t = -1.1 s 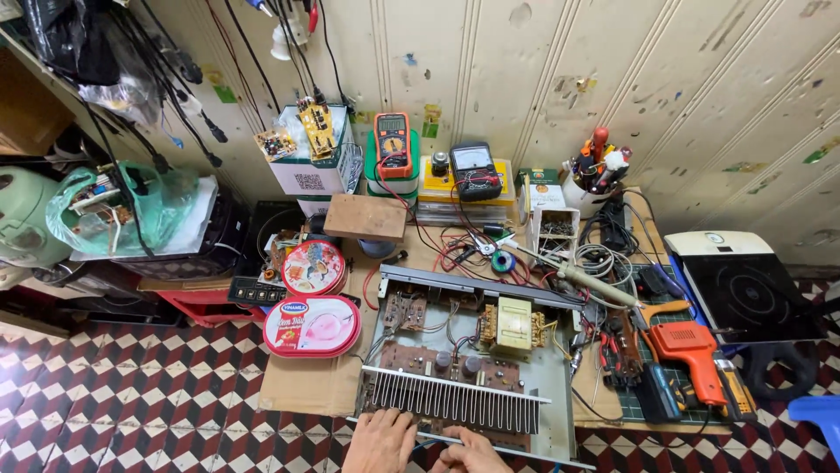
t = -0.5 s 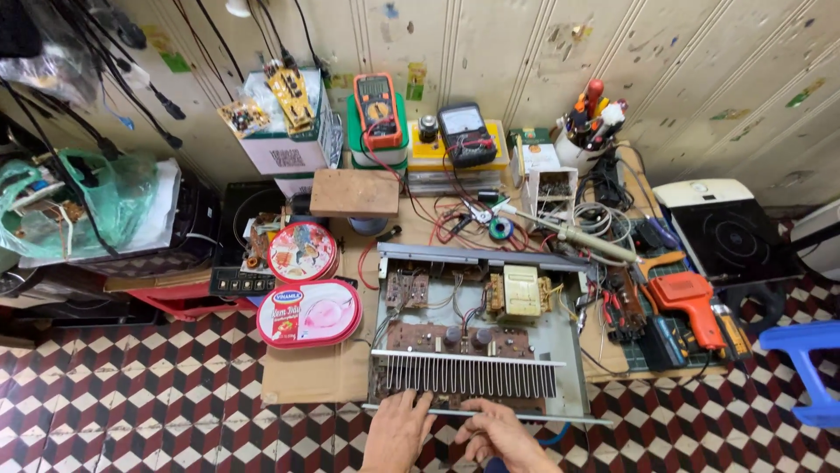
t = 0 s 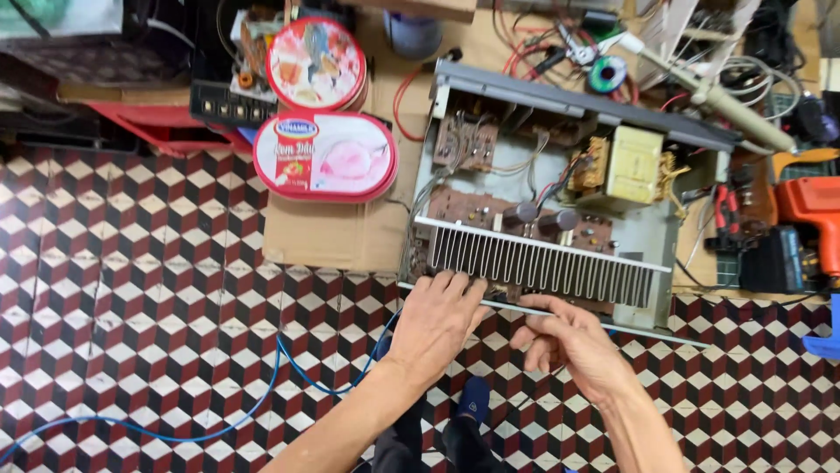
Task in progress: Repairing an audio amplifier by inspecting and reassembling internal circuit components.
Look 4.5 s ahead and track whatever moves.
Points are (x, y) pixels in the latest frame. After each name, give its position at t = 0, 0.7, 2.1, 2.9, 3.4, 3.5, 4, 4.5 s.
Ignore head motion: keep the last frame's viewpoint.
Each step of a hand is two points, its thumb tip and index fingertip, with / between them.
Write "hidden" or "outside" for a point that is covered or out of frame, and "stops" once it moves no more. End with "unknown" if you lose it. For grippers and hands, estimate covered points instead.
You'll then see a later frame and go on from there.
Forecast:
open audio amplifier chassis: (551, 210) (551, 210) (551, 210) (551, 210) (539, 220) (533, 219) (519, 231) (492, 231)
left hand: (484, 312)/(481, 283) (478, 301)/(458, 287) (480, 300)/(468, 280) (500, 359)/(499, 334) (498, 339)/(497, 310) (494, 334)/(491, 306) (468, 327)/(474, 298) (432, 300)/(434, 280)
right hand: (534, 319)/(519, 306) (551, 295)/(542, 281) (565, 284)/(560, 284) (539, 368)/(527, 344) (707, 353)/(666, 342) (710, 342)/(657, 331) (697, 323)/(646, 319) (697, 320)/(641, 315)

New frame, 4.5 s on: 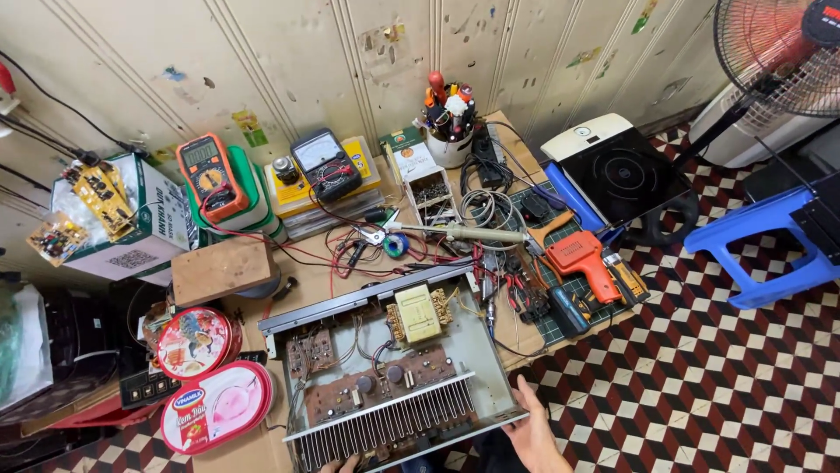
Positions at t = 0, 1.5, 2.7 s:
left hand: (365, 459)/(360, 440) outside/(357, 455) (315, 418)/(315, 414)
right hand: (527, 379)/(505, 391) (529, 373)/(515, 376) (521, 337)/(511, 345)

